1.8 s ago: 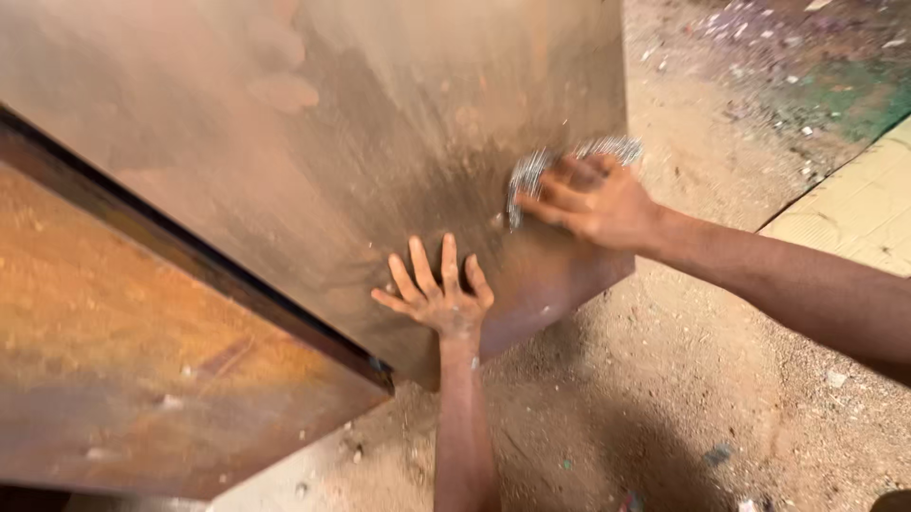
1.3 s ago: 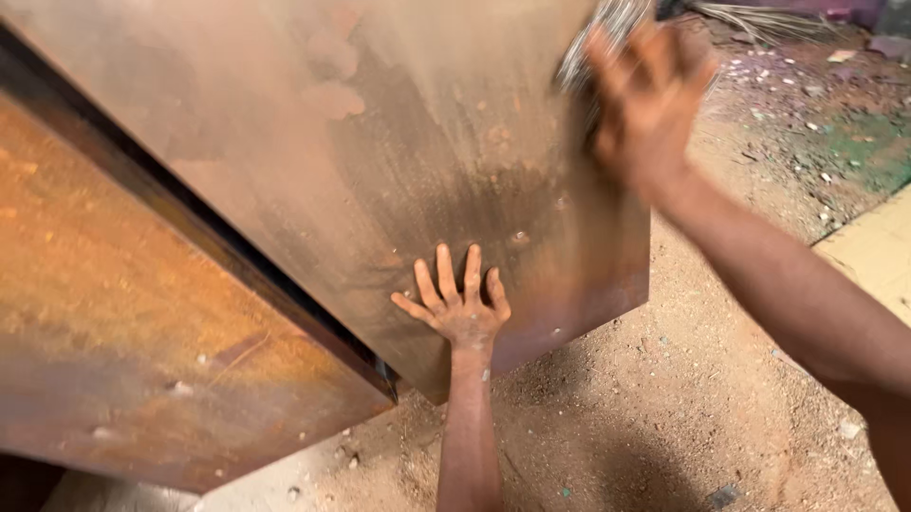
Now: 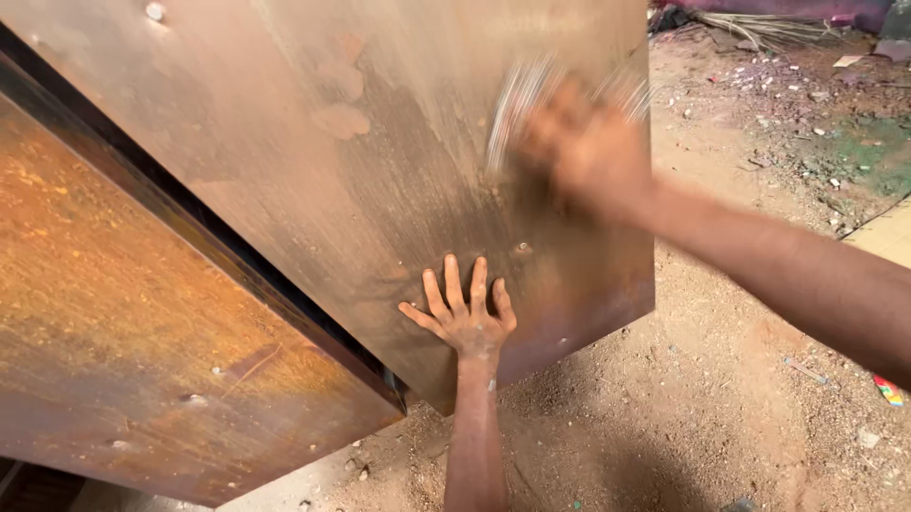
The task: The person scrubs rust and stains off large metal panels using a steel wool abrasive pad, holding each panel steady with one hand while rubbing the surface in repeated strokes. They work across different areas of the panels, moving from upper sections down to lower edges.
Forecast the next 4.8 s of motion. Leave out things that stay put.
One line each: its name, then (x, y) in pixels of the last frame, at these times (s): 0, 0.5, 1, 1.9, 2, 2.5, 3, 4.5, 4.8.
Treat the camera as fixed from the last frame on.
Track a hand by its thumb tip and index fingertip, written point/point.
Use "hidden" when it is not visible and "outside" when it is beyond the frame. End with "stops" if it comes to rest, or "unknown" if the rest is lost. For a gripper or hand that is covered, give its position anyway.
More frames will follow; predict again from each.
steel wool pad: (558, 108) (563, 63) (442, 12) outside (361, 177) outside hidden (637, 280) (636, 195)
left hand: (496, 275)/(481, 255) (497, 274)/(479, 252) (503, 271)/(485, 248) (496, 268)/(488, 243) (485, 266)/(475, 244) (480, 269)/(472, 246) (443, 280)/(426, 260) (454, 317)/(426, 300) (455, 320)/(425, 303)
right hand: (553, 130)/(519, 104) (573, 87)/(534, 55) (419, 70)/(396, 23) (328, 71)/(288, 22) (348, 176)/(313, 162) (288, 88)/(233, 70) unknown

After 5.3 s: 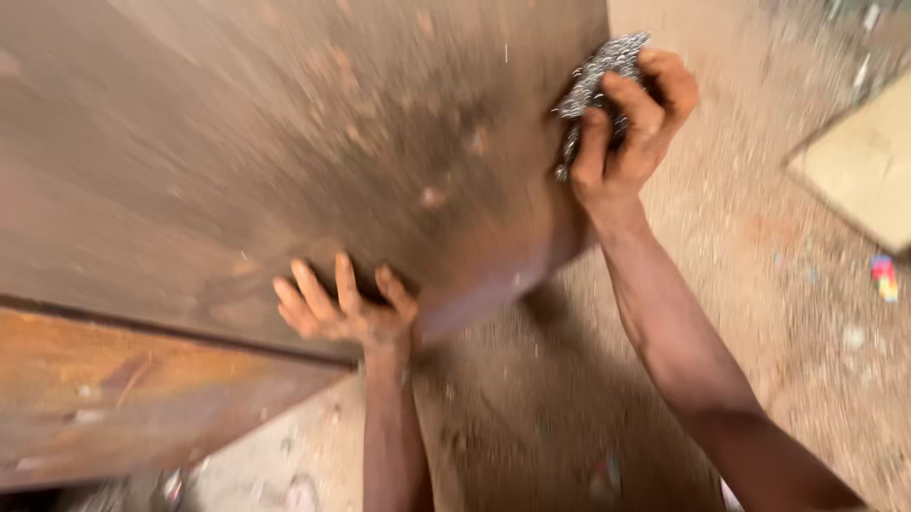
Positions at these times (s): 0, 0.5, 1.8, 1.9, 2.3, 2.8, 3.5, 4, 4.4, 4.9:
steel wool pad: (598, 91) (538, 283) (583, 233) (492, 289) (490, 289) (566, 233) (497, 276) (589, 197) (580, 190) (509, 217)
left hand: (380, 262)/(340, 250) (384, 264)/(346, 251) (395, 257)/(359, 244) (399, 257)/(364, 243) (396, 254)/(359, 242) (401, 258)/(367, 243) (404, 255)/(372, 240) (399, 252)/(373, 239) (400, 241)/(368, 230) (396, 245)/(367, 235)
right hand: (601, 148)/(615, 129) (530, 274)/(530, 262) (621, 244)/(608, 220) (533, 264)/(543, 243) (527, 269)/(534, 250) (545, 240)/(569, 218) (496, 287)/(480, 270) (566, 213)/(581, 187) (549, 207)/(571, 178) (512, 232)/(525, 207)

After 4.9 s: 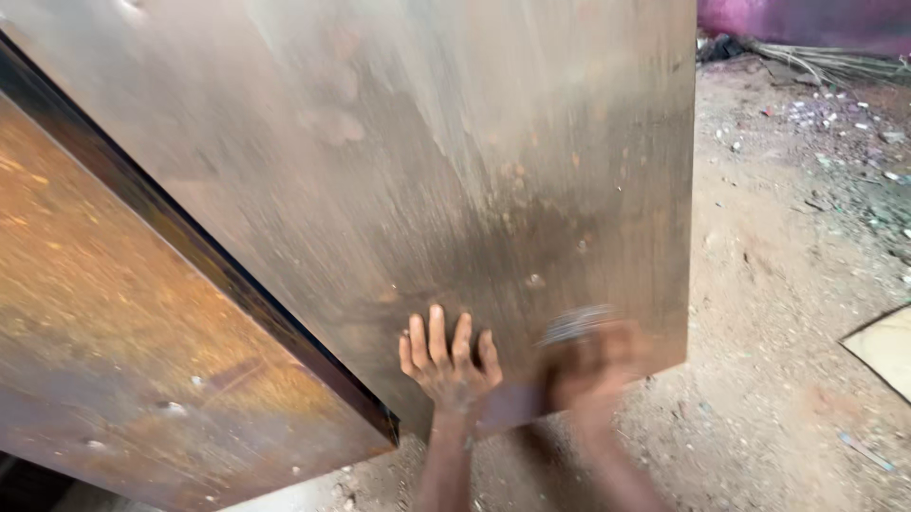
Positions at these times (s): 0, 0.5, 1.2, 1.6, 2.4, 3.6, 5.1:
steel wool pad: (578, 333) (561, 365) (523, 397) (500, 416) (487, 402) (497, 384) (567, 403)
left hand: (481, 329)/(461, 314) (468, 332)/(470, 311) (455, 352)/(462, 329) (446, 383)/(426, 357) (417, 426)/(404, 390) (430, 405)/(408, 384) (501, 384)/(408, 376)
right hand: (578, 347)/(594, 326) (553, 371)/(549, 348) (532, 404)/(527, 380) (525, 424)/(531, 401) (504, 404)/(499, 383) (497, 376)/(489, 348) (573, 402)/(577, 376)

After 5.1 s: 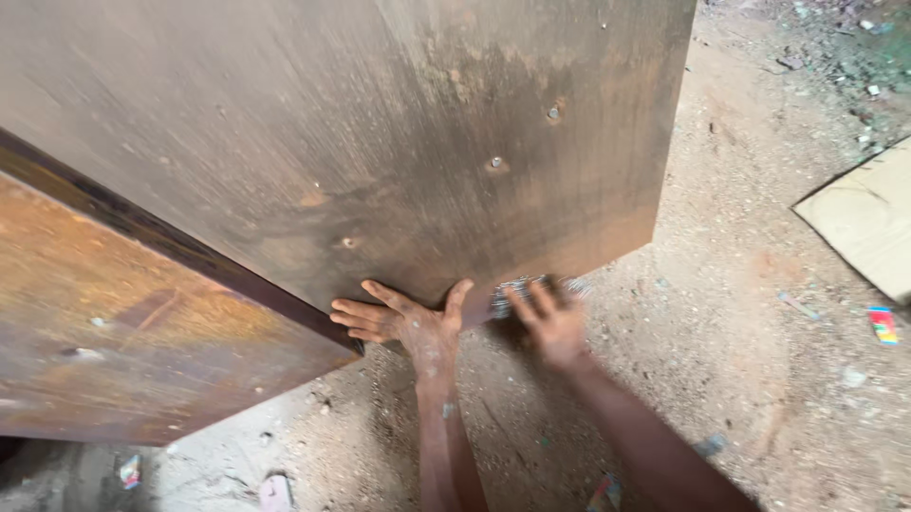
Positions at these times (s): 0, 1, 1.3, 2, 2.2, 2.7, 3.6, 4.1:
steel wool pad: (532, 294) (566, 286) (605, 269) (627, 257) (569, 289) (640, 247) (627, 262) (620, 207)
right hand: (538, 293)/(543, 267) (587, 273)/(617, 257) (600, 265)/(626, 259) (630, 250)/(648, 245) (618, 248)/(643, 240) (659, 239)/(669, 234) (633, 237)/(650, 219) (632, 227)/(647, 207)

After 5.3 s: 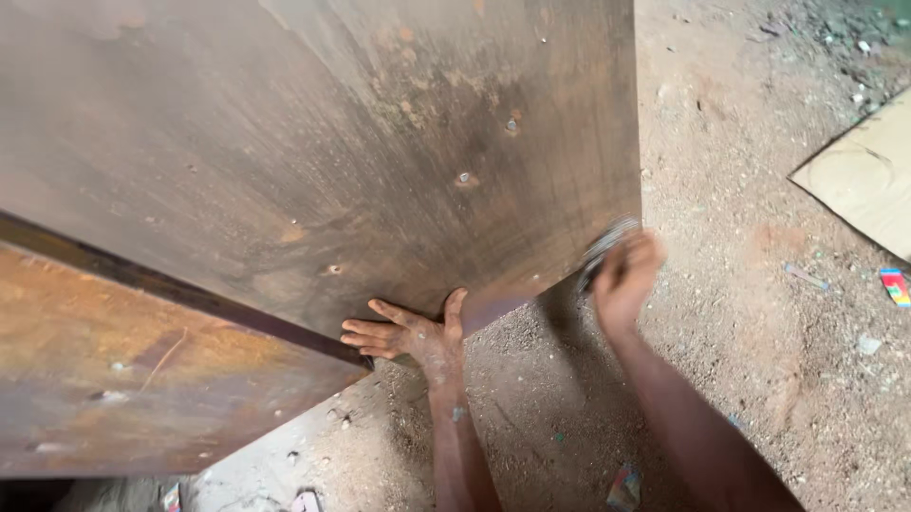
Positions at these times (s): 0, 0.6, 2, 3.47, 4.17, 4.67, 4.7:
steel wool pad: (608, 250) (545, 270) (496, 301) (484, 305) (412, 275) (429, 327) (445, 329)
left hand: (461, 288)/(365, 299) (458, 288)/(368, 299) (456, 286)/(382, 288) (415, 320)/(389, 304) (467, 272)/(452, 267) (444, 305)/(410, 348) (448, 308)/(418, 342)
right hand: (603, 252)/(614, 239) (569, 256)/(573, 239) (520, 289)/(518, 255) (500, 298)/(497, 267) (413, 314)/(403, 299) (353, 228)/(354, 211) (372, 216)/(371, 202)

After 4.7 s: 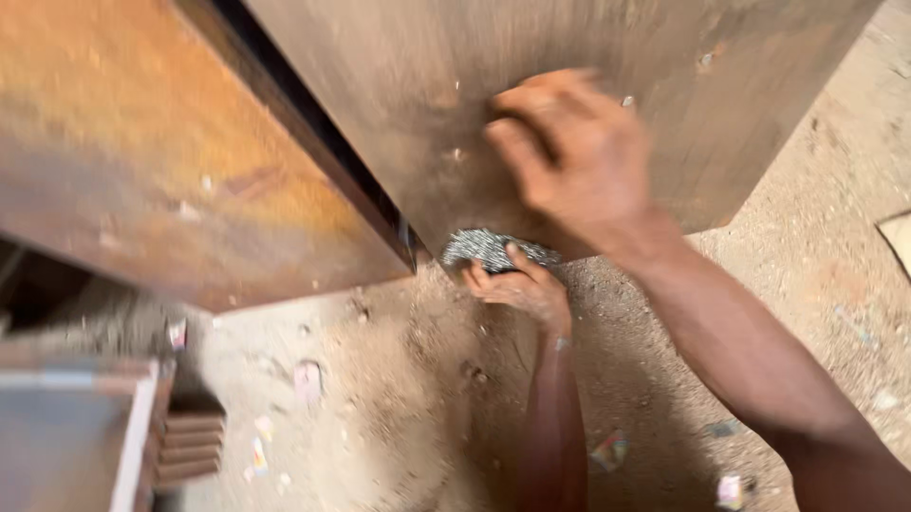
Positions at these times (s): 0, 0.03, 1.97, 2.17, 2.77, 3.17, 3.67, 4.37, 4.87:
steel wool pad: (491, 252) (503, 259) (478, 261) (564, 243) (500, 261) (509, 261) (526, 264) (490, 270) (517, 270)
left hand: (515, 235)/(464, 266) (515, 239)/(470, 263) (485, 253)/(451, 258) (543, 226)/(496, 237) (478, 247)/(443, 266) (528, 242)/(497, 242) (484, 255)/(438, 281) (479, 257)/(460, 270) (460, 257)/(431, 274)
right hand: (498, 118)/(507, 99) (521, 110)/(529, 95) (566, 196)/(563, 172) (569, 191)/(567, 171) (586, 166)/(585, 148) (593, 171)/(591, 158) (592, 172)/(589, 155) (587, 173)/(591, 168) (579, 184)/(581, 175)

